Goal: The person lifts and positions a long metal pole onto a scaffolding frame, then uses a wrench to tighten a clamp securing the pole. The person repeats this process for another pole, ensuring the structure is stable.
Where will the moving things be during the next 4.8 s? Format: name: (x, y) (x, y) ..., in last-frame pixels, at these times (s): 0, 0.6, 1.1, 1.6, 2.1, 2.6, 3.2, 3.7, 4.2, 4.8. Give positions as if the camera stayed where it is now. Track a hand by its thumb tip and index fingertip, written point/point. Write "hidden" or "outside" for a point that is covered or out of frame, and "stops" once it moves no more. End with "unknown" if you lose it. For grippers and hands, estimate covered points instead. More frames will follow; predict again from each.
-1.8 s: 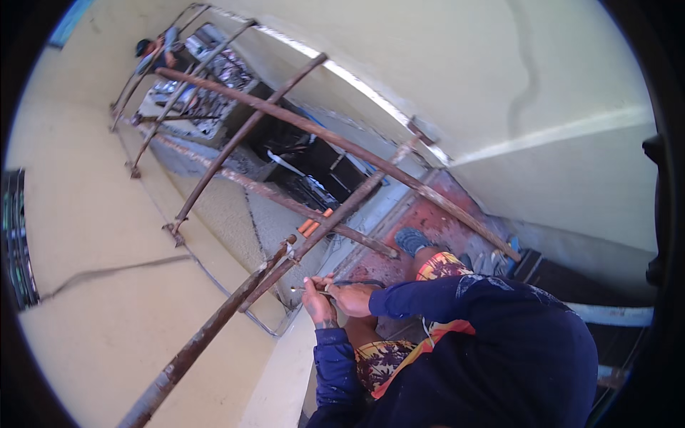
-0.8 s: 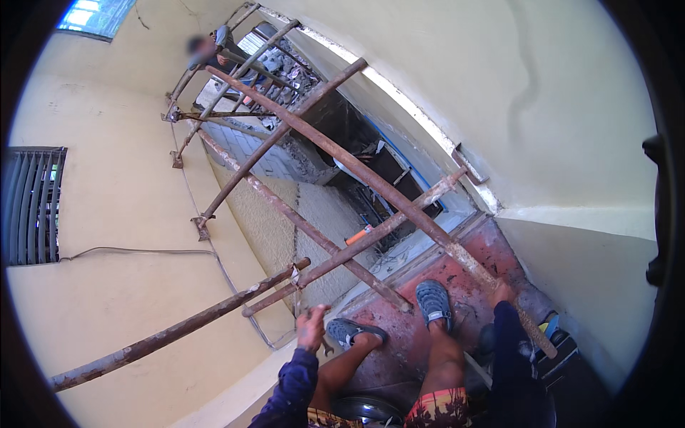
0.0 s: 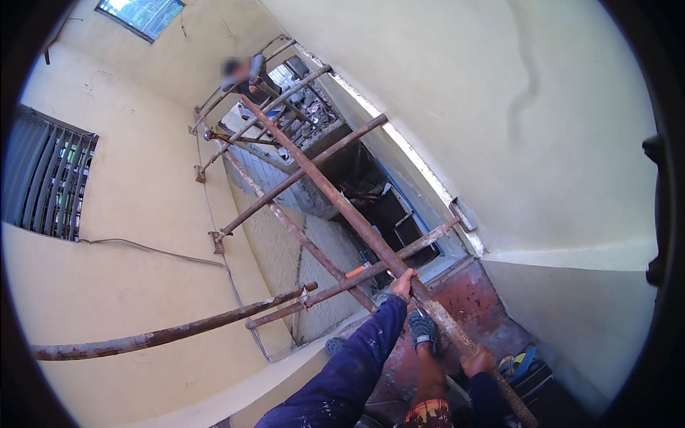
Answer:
long rusty pole with a mottled end: (356, 219) (292, 193) (264, 169) (216, 164) (222, 168) (214, 160) (188, 178) (157, 220) (141, 263) (129, 324)
silver combination wrench: (405, 287) (322, 246) (266, 201) hidden hidden hidden hidden outside outside outside
left hand: (413, 269)/(413, 274) (342, 229)/(345, 235) (290, 188)/(294, 194) (227, 177)/(234, 181) (227, 176)/(235, 181) (204, 155)/(215, 159) (190, 213)/(208, 216) (272, 427)/outside outside outside
right hand: (464, 357)/(477, 349) (458, 381)/(478, 360) (442, 361)/(460, 338) (424, 412)/(444, 397) (348, 386)/(370, 376) (303, 361)/(325, 351) (287, 369)/(309, 357) (232, 397)/(249, 377) (181, 402)/(194, 377) (137, 393)/(150, 393)

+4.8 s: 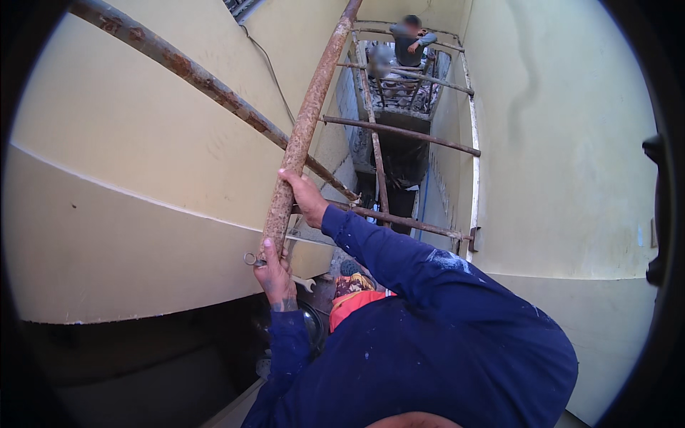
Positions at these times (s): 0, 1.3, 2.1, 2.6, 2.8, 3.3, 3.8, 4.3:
long rusty pole with a mottled end: (306, 123) (288, 108) (280, 143) (283, 133) (288, 129) (294, 120) (304, 80) (305, 79)
dark rusty scaffold pole: (219, 94) (219, 94) (224, 91) (235, 82) (252, 76) (232, 73) (216, 14) (206, 17)
silver combination wrench: (275, 271) (258, 263) (257, 264) (260, 264) (257, 268) (252, 263) stops
left hand: (265, 238)/(276, 244) (239, 235)/(264, 235) (241, 234)/(256, 235) (243, 238)/(257, 238) (242, 239)/(256, 239) (264, 241)/(273, 243) stops
right hand: (280, 172)/(278, 180) (271, 138)/(269, 149) (149, 45)/(179, 8) (162, 33)/(166, 28) (190, 5)/(195, 2) outside/(208, 2) (210, 4)/outside (206, 5)/outside

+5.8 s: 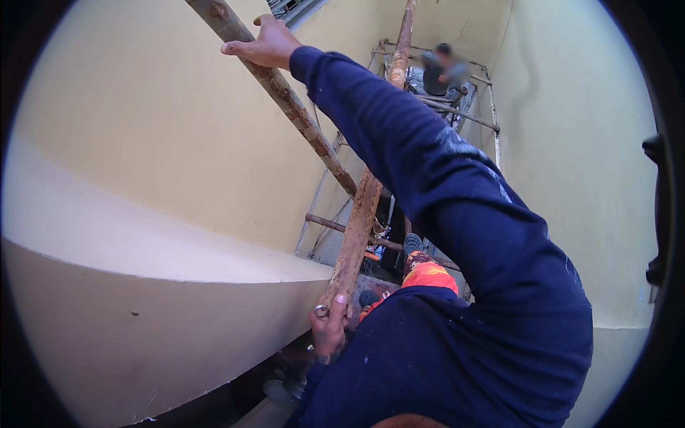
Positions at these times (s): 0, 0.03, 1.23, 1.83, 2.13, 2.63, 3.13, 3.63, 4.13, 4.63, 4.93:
long rusty pole with a mottled end: (370, 184) (371, 177) (418, 130) (500, 119) (512, 159) (492, 132) (475, 102) (462, 120) (450, 56) hidden hidden
dark rusty scaffold pole: (280, 94) (282, 76) (282, 76) (258, 47) (273, 67) (226, 25) outside outside outside outside outside
silver combination wrench: (322, 314) (323, 311) (325, 297) (309, 164) (366, 131) (204, 49) (222, 12) outside outside outside outside
left hand: (341, 295)/(346, 299) (341, 294)/(346, 298) (340, 281)/(352, 280) (308, 111)/(327, 110) (379, 113)/(386, 122) (227, 14)/(209, 37) outside outside outside outside outside
right hand: (232, 53)/(262, 27) (255, 50)/(284, 26) (404, 164)/(400, 169) (503, 119)/(489, 125) (514, 176)/(504, 176) (492, 218)/(487, 212) (479, 217)/(474, 212) (464, 194)/(455, 192) (461, 49)/(440, 54) unknown

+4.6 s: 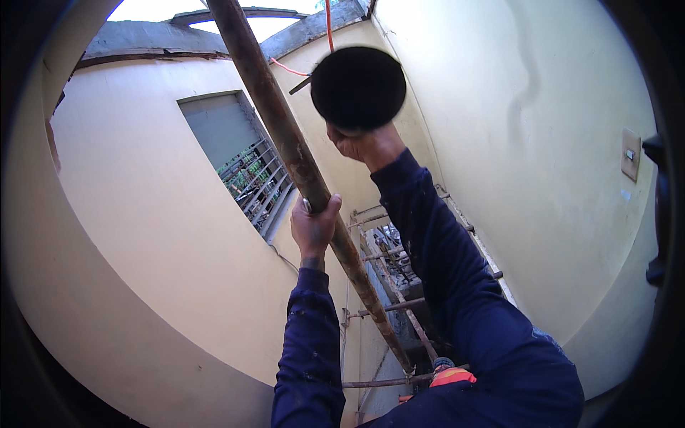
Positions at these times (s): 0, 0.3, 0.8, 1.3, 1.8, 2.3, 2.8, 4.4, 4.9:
long rusty pole with a mottled end: (359, 91) (322, 92) (305, 7) (305, 40) (323, 24) (321, 12) (295, 1) hidden hidden
dark rusty scaffold pole: (302, 171) (310, 198) (296, 133) (291, 159) (286, 134) (287, 122) (273, 101) (322, 144) (382, 172)
silver combination wrench: (307, 207) (296, 200) (310, 198) (284, 181) (292, 179) (296, 179) (296, 189) (342, 200) (373, 187)
left hand: (334, 198)/(323, 196) (334, 196)/(324, 193) (341, 195)/(331, 190) (324, 175)/(315, 170) (325, 176)/(316, 172) (329, 176)/(319, 169) (333, 181)/(320, 169) (382, 190)/(365, 170) (413, 181)/(386, 164)
right hand: (350, 105)/(335, 100) (317, 49)/(304, 47) outside outside outside outside outside unknown

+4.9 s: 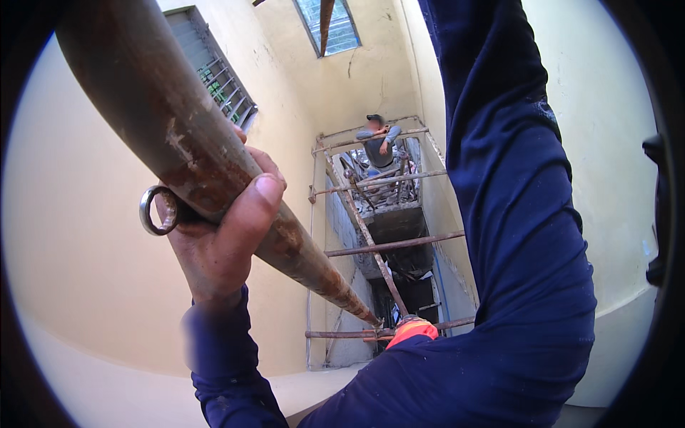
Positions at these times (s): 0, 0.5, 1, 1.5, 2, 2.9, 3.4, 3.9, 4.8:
long rusty pole with a mottled end: hidden hidden (550, 61) (557, 77) (536, 70) (507, 41) (500, 111) (482, 162) (422, 184)
dark rusty scaffold pole: (203, 160) (265, 160) (493, 48) (561, 5) (593, 35) (535, 182) stops
silver combination wrench: (166, 211) (188, 155) (446, 114) (508, 104) (543, 120) (476, 86) (486, 137) (469, 179) (436, 218)
left hand: (263, 185)/(232, 131) (222, 185)/(271, 119) (519, 143)/(499, 129) (554, 134)/(536, 116) (576, 144)/(550, 130) (482, 28)/(489, 58) (478, 84)/(486, 108) (472, 140)/(472, 145) (452, 217)/(449, 219)

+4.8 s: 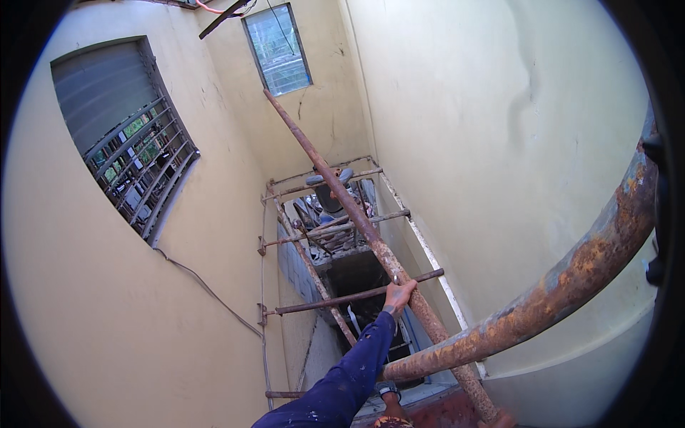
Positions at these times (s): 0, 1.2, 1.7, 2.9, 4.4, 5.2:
long rusty pole with a mottled end: (377, 244) (331, 147) (284, 181) (239, 179) (293, 280) (279, 286)
silver combination wrench: (396, 281) (344, 190) (293, 230) (280, 326) hidden outside
left hand: (415, 280)/(411, 280) (358, 183)/(347, 183) (316, 232)/(315, 237) (297, 323)/(288, 326) outside outside
right hand: (479, 420)/(494, 413) (381, 286)/(385, 287) (387, 299)/(382, 291) (230, 190)/(237, 193) (301, 341)/(303, 343) (277, 317)/(280, 321)

